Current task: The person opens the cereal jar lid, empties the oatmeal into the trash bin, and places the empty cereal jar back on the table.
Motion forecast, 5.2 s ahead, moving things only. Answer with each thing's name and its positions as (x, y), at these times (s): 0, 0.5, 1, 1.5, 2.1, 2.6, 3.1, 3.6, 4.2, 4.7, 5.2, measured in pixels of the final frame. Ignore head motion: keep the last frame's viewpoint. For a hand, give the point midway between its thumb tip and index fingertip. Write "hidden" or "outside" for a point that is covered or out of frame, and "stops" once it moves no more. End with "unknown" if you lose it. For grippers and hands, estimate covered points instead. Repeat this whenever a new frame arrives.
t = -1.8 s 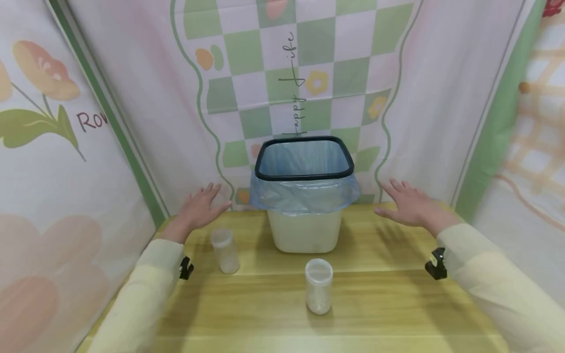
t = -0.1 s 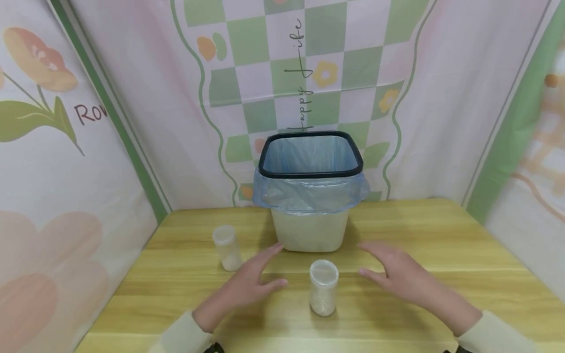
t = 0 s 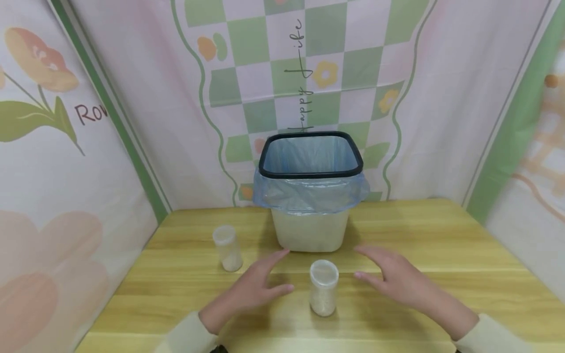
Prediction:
clear plastic cereal jar: (323, 292) (323, 292) (323, 293) (321, 294) (314, 293) (312, 294) (310, 295) (305, 296) stops
left hand: (302, 267) (326, 285) (338, 290) (339, 287) (331, 291) (328, 296) (325, 296) (320, 299) (321, 294) (322, 293) (316, 297)
right hand: (366, 262) (352, 274) (339, 276) (332, 275) (330, 272) (329, 274) (328, 276) (325, 275) stops

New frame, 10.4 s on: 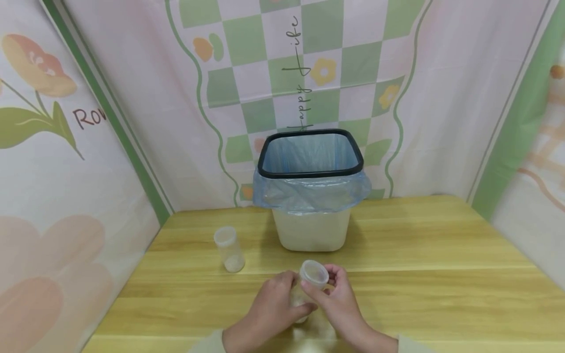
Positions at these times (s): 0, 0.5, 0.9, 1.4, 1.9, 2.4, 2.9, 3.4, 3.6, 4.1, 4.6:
clear plastic cereal jar: (305, 296) (304, 296) (304, 296) (304, 296) (304, 295) (301, 291) (300, 288) stops
round translucent jar lid: (314, 273) (313, 273) (310, 271) (309, 269) (316, 261) (331, 252) (344, 255) (350, 260) (356, 261) (365, 260) (372, 263)
right hand: (323, 275) (322, 273) (321, 271) (320, 270) (328, 261) (342, 253) (353, 255) (361, 261) (366, 262) (375, 259) (381, 263)

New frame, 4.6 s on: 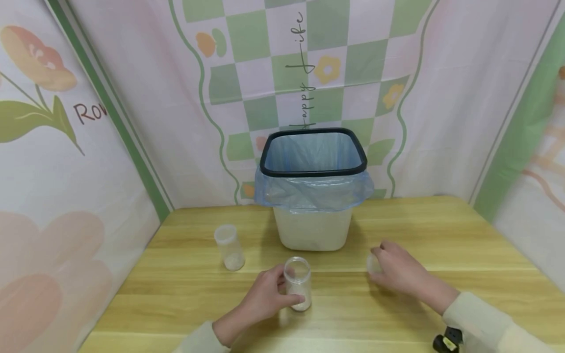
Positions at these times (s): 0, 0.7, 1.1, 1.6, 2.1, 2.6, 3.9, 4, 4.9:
clear plastic cereal jar: (298, 284) (299, 284) (299, 284) (299, 284) (299, 283) (301, 283) (309, 281) stops
left hand: (313, 288) (312, 288) (312, 288) (313, 280) (313, 274) (313, 273) (313, 277) (313, 278) (306, 263)
right hand: (382, 263) (381, 269) (379, 274) (379, 269) (370, 271) (360, 273) (326, 283) stops

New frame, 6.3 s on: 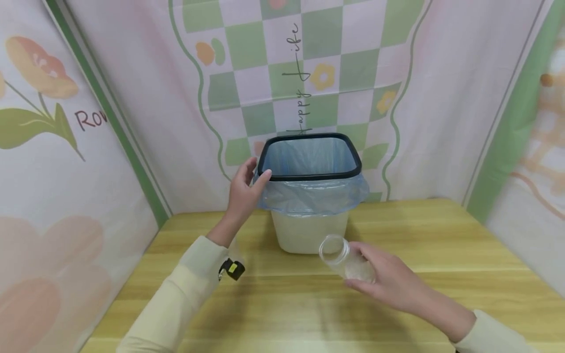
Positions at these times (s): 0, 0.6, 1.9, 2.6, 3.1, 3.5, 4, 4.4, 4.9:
clear plastic cereal jar: (348, 261) (360, 245) (364, 147) (350, 140) (346, 140) (341, 141) (337, 142) (333, 143) (328, 146)
right hand: (357, 267) (369, 252) (381, 154) (370, 141) (368, 137) (364, 131) (360, 131) (354, 131) (347, 132)

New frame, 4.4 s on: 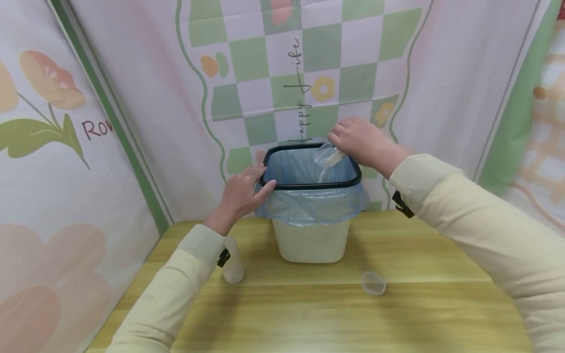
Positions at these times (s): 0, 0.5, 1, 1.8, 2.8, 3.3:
clear plastic cereal jar: (334, 152) (328, 154) (328, 151) (325, 148) (323, 138) (321, 141)
right hand: (354, 141) (347, 141) (340, 143) (329, 148) (327, 140) (328, 143)

